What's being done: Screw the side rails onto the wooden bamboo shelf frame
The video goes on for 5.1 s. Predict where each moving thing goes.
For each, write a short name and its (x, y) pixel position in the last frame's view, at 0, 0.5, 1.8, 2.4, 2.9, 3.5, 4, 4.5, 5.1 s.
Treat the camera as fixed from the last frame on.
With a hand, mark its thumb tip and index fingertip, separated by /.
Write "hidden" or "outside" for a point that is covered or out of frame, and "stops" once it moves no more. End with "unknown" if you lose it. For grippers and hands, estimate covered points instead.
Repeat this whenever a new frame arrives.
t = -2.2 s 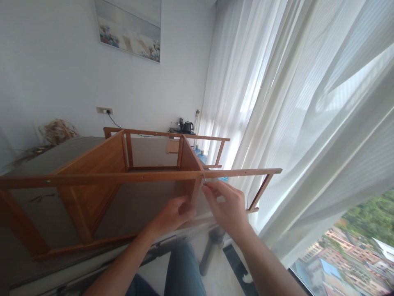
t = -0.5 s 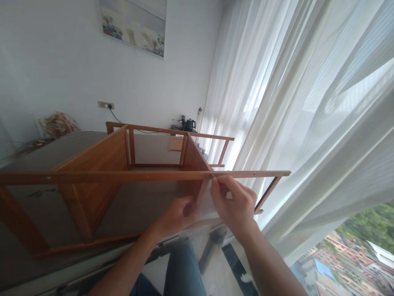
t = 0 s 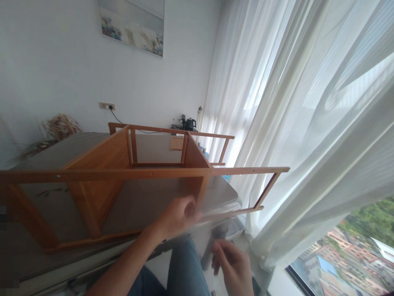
wooden bamboo shelf frame: (148, 176) (159, 172) (157, 150) (156, 151) (158, 154) (158, 158) stops
small metal hex key: hidden hidden (199, 196) (198, 197) (200, 200) (200, 205) stops
left hand: (199, 216)/(194, 216) (184, 224)/(180, 226) (186, 199)/(181, 195) (187, 199)/(179, 199) (188, 201)/(181, 199) (189, 205)/(182, 203) stops
right hand: (216, 246)/(211, 251) (218, 261)/(209, 267) (206, 203)/(198, 198) (204, 204)/(198, 201) (202, 203)/(202, 204) (203, 207)/(205, 208) (203, 208)/(206, 209) (203, 208)/(207, 215) (203, 208)/(206, 215)

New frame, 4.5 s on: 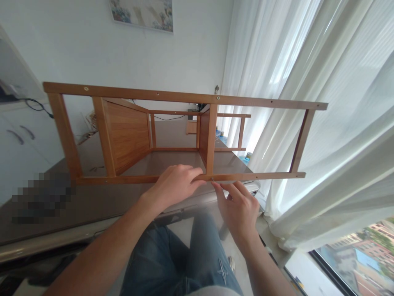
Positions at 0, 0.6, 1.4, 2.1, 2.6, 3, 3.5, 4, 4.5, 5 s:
wooden bamboo shelf frame: (169, 135) (168, 135) (169, 154) (172, 137) (168, 128) (165, 128) stops
small metal hex key: (213, 183) (212, 182) hidden hidden (213, 172) (211, 170) (212, 170) (213, 172) (213, 176) (214, 176)
left hand: (202, 180)/(198, 180) (202, 181)/(198, 180) (201, 201)/(197, 206) (202, 178)/(196, 176) (202, 174)/(194, 175) (201, 175)/(192, 177) stops
right hand: (216, 183)/(220, 190) (216, 183)/(219, 190) (219, 211)/(213, 216) (234, 195)/(226, 191) (223, 176)/(214, 174) (223, 174)/(212, 174) (221, 173)/(211, 174) (217, 175)/(217, 174) stops

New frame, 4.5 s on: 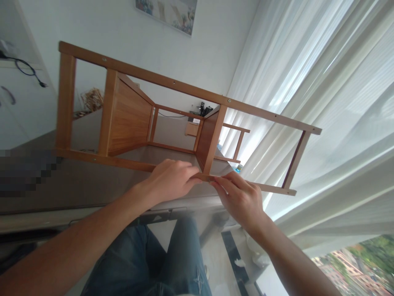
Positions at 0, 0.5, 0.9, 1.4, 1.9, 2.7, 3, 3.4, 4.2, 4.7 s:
wooden bamboo shelf frame: (172, 124) (172, 124) (172, 124) (172, 126) (172, 129) (166, 148) (167, 152) (170, 148) (176, 125) (176, 126)
left hand: (200, 178)/(190, 180) (200, 179)/(190, 180) (201, 179)/(190, 181) (201, 181)/(191, 182) (200, 183)/(191, 185) (193, 193)/(189, 192) (190, 199)/(186, 197) (189, 197)/(182, 196) (198, 178)/(192, 172) (197, 178)/(193, 173)
right hand: (215, 182)/(216, 182) (216, 183)/(216, 182) (217, 182)/(217, 181) (216, 184)/(217, 184) (216, 188)/(216, 188) (213, 216)/(205, 214) (209, 222)/(203, 220) (210, 217)/(204, 213) (221, 186)/(213, 180) (225, 182)/(212, 180)

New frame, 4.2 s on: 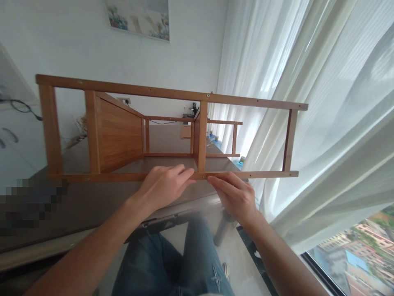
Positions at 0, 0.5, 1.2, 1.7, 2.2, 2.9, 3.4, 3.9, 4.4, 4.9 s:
wooden bamboo shelf frame: (162, 133) (163, 134) (163, 134) (161, 133) (163, 134) (164, 144) stops
small metal hex key: (207, 177) (207, 174) (208, 175) (208, 177) (208, 180) (208, 196) (225, 199) (206, 187) stops
left hand: (193, 180)/(188, 175) (193, 180)/(188, 175) (193, 180)/(191, 174) (193, 180)/(189, 176) (194, 181)/(190, 177) (192, 191)/(188, 190) (191, 188)/(189, 183) stops
right hand: (217, 183)/(207, 179) (219, 179)/(206, 179) (212, 179)/(209, 177) (212, 180)/(212, 179) (212, 182)/(211, 181) (219, 198)/(209, 198) (225, 204)/(223, 202) (215, 192)/(205, 190) (216, 186)/(207, 189) (214, 188)/(208, 189)

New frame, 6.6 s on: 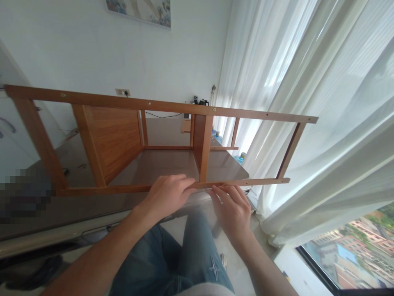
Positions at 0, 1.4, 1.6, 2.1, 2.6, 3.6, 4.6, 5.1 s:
wooden bamboo shelf frame: (160, 141) (163, 150) (163, 150) (163, 142) (162, 134) stops
small metal hex key: (209, 190) (209, 199) (209, 198) (210, 191) (212, 181) stops
left hand: (194, 188)/(191, 187) (196, 195)/(193, 200) (196, 195)/(192, 201) (197, 187)/(194, 188) (198, 179)/(195, 180) stops
right hand: (213, 191)/(211, 188) (211, 202)/(212, 200) (211, 201)/(213, 199) (212, 192)/(216, 189) (214, 183)/(218, 181) stops

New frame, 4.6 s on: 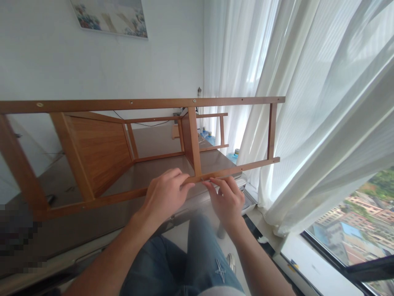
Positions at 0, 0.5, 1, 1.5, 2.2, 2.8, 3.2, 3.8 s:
wooden bamboo shelf frame: (148, 144) (148, 144) (148, 144) (148, 144) (148, 145) (148, 147) (149, 160) (146, 163)
small metal hex key: (203, 182) (204, 182) (204, 183) (203, 183) (204, 183) (204, 185) (218, 202) (254, 203)
left hand: (191, 182)/(188, 181) (191, 183)/(188, 183) (191, 183)/(188, 183) (191, 183)/(187, 183) (191, 184)/(188, 184) (191, 187)/(187, 189) (188, 197)/(187, 198) (186, 207)/(182, 205)
right hand: (207, 182)/(210, 181) (207, 183)/(210, 182) (207, 183)/(210, 182) (207, 183)/(210, 183) (207, 184)/(211, 183) (214, 189)/(206, 187) (222, 206)/(217, 202) (260, 205)/(256, 203)

